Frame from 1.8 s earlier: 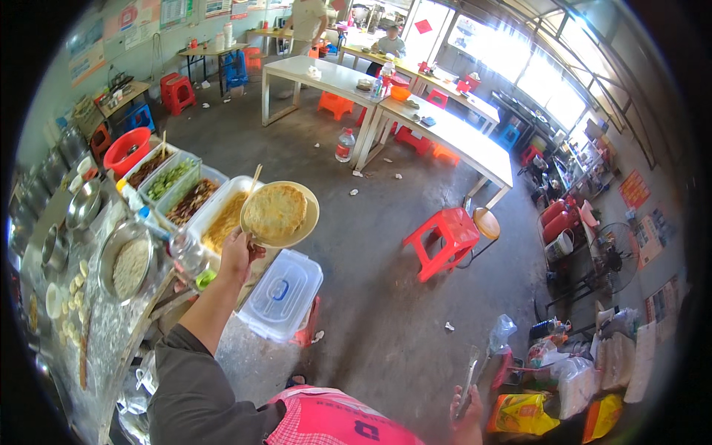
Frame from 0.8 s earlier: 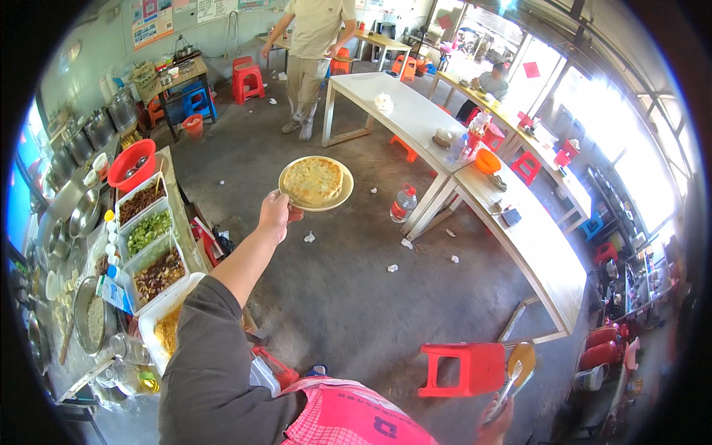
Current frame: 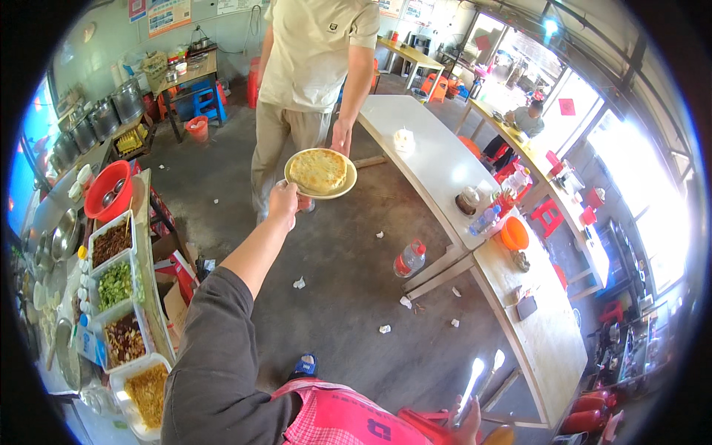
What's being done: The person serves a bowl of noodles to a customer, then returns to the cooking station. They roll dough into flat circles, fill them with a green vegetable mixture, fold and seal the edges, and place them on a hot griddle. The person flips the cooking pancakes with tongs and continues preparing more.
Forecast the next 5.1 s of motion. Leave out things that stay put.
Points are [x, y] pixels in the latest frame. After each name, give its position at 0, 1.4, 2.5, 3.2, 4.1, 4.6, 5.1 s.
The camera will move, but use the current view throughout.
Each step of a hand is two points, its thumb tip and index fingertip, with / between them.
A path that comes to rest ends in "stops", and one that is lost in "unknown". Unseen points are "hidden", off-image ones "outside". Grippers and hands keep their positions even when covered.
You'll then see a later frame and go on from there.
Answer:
metal tongs: [476, 386] [284, 427] hidden hidden hidden hidden hidden
wooden rolling pin: [51, 347] [51, 347] [51, 347] [51, 347] [51, 347] [51, 347] [59, 366]
left hand: [293, 186]/[302, 185] outside outside unknown
right hand: [474, 399]/[467, 398] [306, 438]/[306, 440] unknown

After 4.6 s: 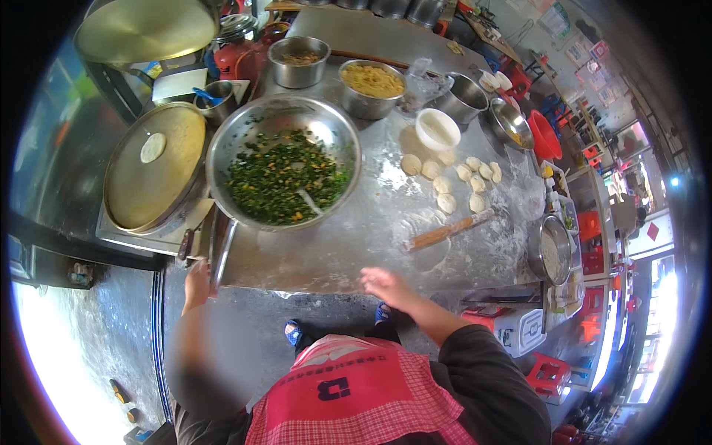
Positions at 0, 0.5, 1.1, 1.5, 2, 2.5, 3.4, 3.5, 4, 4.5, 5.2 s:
metal tongs: [218, 254] [197, 299] stops
wooden rolling pin: [448, 231] [451, 253] [459, 264] [451, 262] [455, 248] [454, 263] [454, 258] [453, 248] [449, 257] [451, 272] [446, 259]
white piece of dough: [446, 202] [446, 202] [441, 212] [437, 218] [427, 244] [424, 251] [423, 249] [425, 247] [419, 246] [409, 246] [410, 250]
left hand: [204, 264]/[203, 257] [411, 234]/[403, 222] [429, 237]/[426, 209] [438, 228]/[431, 209] [423, 254]/[420, 247] [414, 246]/[408, 246] [416, 258]/[409, 258] [423, 250]/[410, 253] [414, 244]/[407, 248] [395, 241]/[396, 247] [401, 248]/[391, 252]
right hand: [366, 287]/[362, 271] [441, 261]/[438, 251] [448, 274]/[445, 264] [445, 271]/[440, 262] [432, 245]/[436, 222] [437, 266]/[440, 242] [436, 261]/[439, 235] [429, 239]/[434, 213] [432, 254]/[435, 230] [440, 269]/[442, 248] [432, 253]/[435, 230]

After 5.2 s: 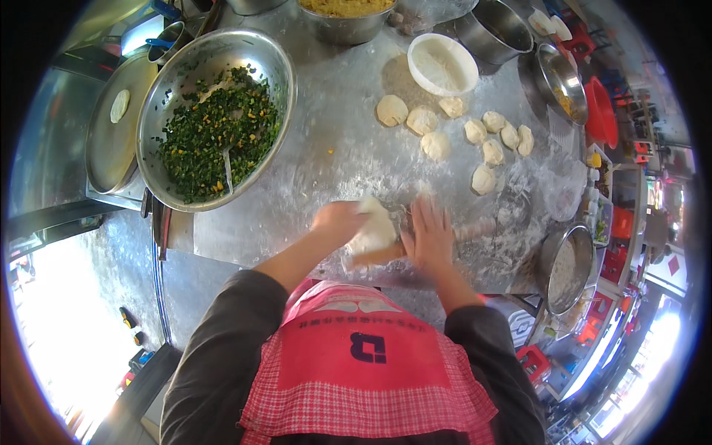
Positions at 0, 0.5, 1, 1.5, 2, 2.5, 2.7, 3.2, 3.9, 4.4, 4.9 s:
wooden rolling pin: [421, 245] [421, 263] [422, 253] [427, 257] [425, 222] stops
white piece of dough: [370, 227] [354, 228] [368, 246] [370, 218] [372, 249] [165, 243] [155, 233] [166, 227] [176, 207] [191, 177] [166, 167]
metal spoon: [227, 169] [227, 169] [227, 169] [227, 169] [227, 169] [232, 165] [232, 152] [234, 124] [230, 130] [209, 150] [254, 137]
left hand: [365, 218]/[355, 219] [346, 222]/[348, 221] [357, 242]/[350, 242] [378, 210]/[377, 212] [322, 238]/[328, 217] [130, 232]/[159, 208] [124, 220]/[150, 201] [142, 215]/[162, 201] [154, 198]/[178, 188] [172, 167]/[193, 157] [150, 157]/[168, 143]
right hand: [405, 232]/[416, 202] [409, 259]/[420, 230] [405, 255]/[417, 222] [415, 275]/[424, 244] [431, 226]/[367, 221] [228, 169]/[232, 148] [247, 164]/[232, 160] [222, 142]/[228, 142] [223, 129]/[227, 133] [213, 147]/[213, 144] [246, 133]/[254, 136]

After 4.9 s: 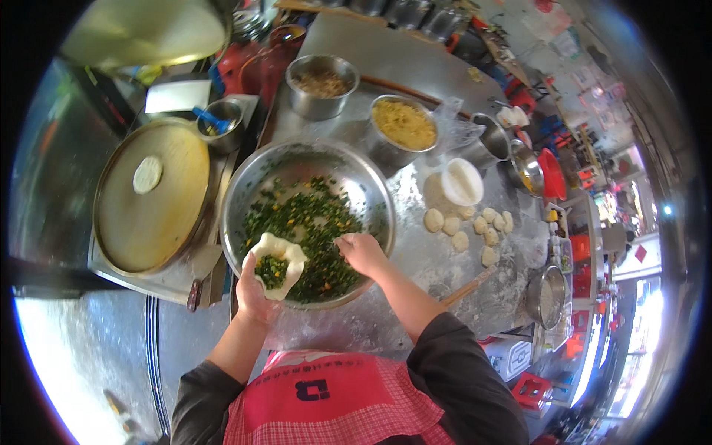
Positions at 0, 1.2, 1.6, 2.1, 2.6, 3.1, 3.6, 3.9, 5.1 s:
white piece of dough: [275, 266] [279, 290] [289, 254] [273, 267] [282, 257] [293, 258] [299, 253] [290, 248] [325, 250]
metal spoon: [338, 244] [304, 239] [292, 256] [317, 265] [296, 248] hidden hidden hidden hidden
left hand: [252, 253]/[274, 242] [256, 276]/[272, 262] [265, 247]/[280, 234] [244, 258]/[267, 245] [262, 250]/[276, 234] [261, 246]/[291, 231] [273, 246]/[283, 235] [266, 242]/[276, 227] [303, 277]/[300, 274]
right hand: [338, 241]/[338, 243] [310, 230]/[299, 233] [312, 279]/[299, 263] [313, 246]/[305, 246] [316, 273]/[307, 251] [331, 289]/[328, 260] [320, 237]/[304, 229] [342, 226]/[308, 215] [345, 232]/[324, 225]

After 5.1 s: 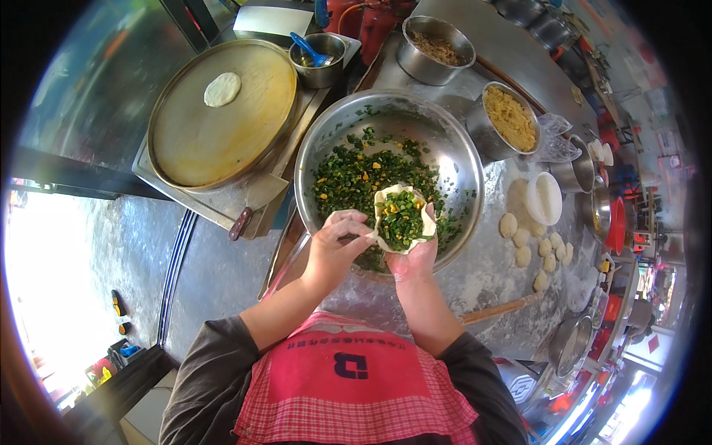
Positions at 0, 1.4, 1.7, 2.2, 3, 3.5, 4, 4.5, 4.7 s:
white piece of dough: [403, 219] [390, 237] [394, 234] [392, 232] [393, 235] [386, 240] [389, 244] [385, 239] [375, 231]
left hand: [370, 240]/[368, 236] [377, 236]/[379, 226] [376, 224]/[377, 212] [382, 236]/[383, 213] [377, 233]/[378, 225] [378, 237]/[382, 222] [381, 244]/[389, 237] [371, 241]/[375, 235] [363, 238]/[371, 221]
right hand: [429, 206]/[408, 191] [390, 229]/[390, 212] [410, 222]/[403, 201] [401, 227]/[396, 209] [406, 230]/[401, 210] [397, 237]/[396, 210] [391, 235]/[386, 220] [416, 216]/[383, 209] [422, 213]/[382, 202]

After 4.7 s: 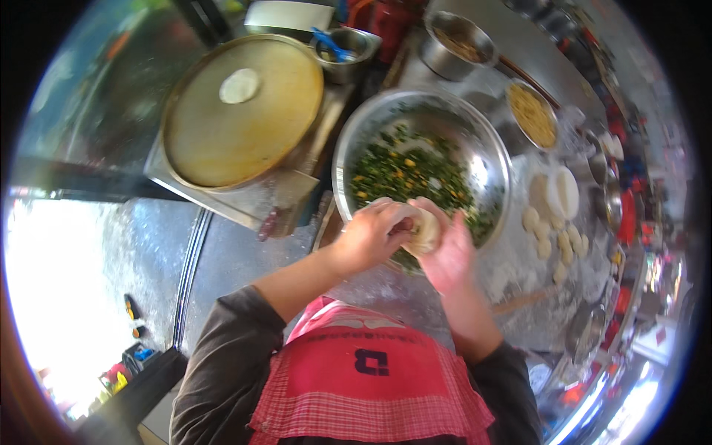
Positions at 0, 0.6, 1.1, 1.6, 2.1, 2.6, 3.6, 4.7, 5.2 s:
white piece of dough: [421, 230] [408, 265] [431, 315] [327, 345] [214, 355] [193, 334] [168, 231] [172, 189] [215, 130]
left hand: [410, 237]/[418, 221] [398, 264]/[401, 253] [420, 325]/[423, 317] [315, 351]/[312, 349] [218, 364]/[209, 359] [193, 343]/[187, 339] [165, 242]/[161, 237] [171, 187]/[178, 173] [222, 154]/[219, 127]
right hand: [465, 213]/[427, 202] [457, 240]/[412, 228] [455, 278]/[415, 282] [336, 305]/[306, 318] [208, 330]/[204, 337] [185, 306]/[184, 315] [175, 202]/[167, 215] [185, 145]/[194, 145] [269, 153]/[254, 155]

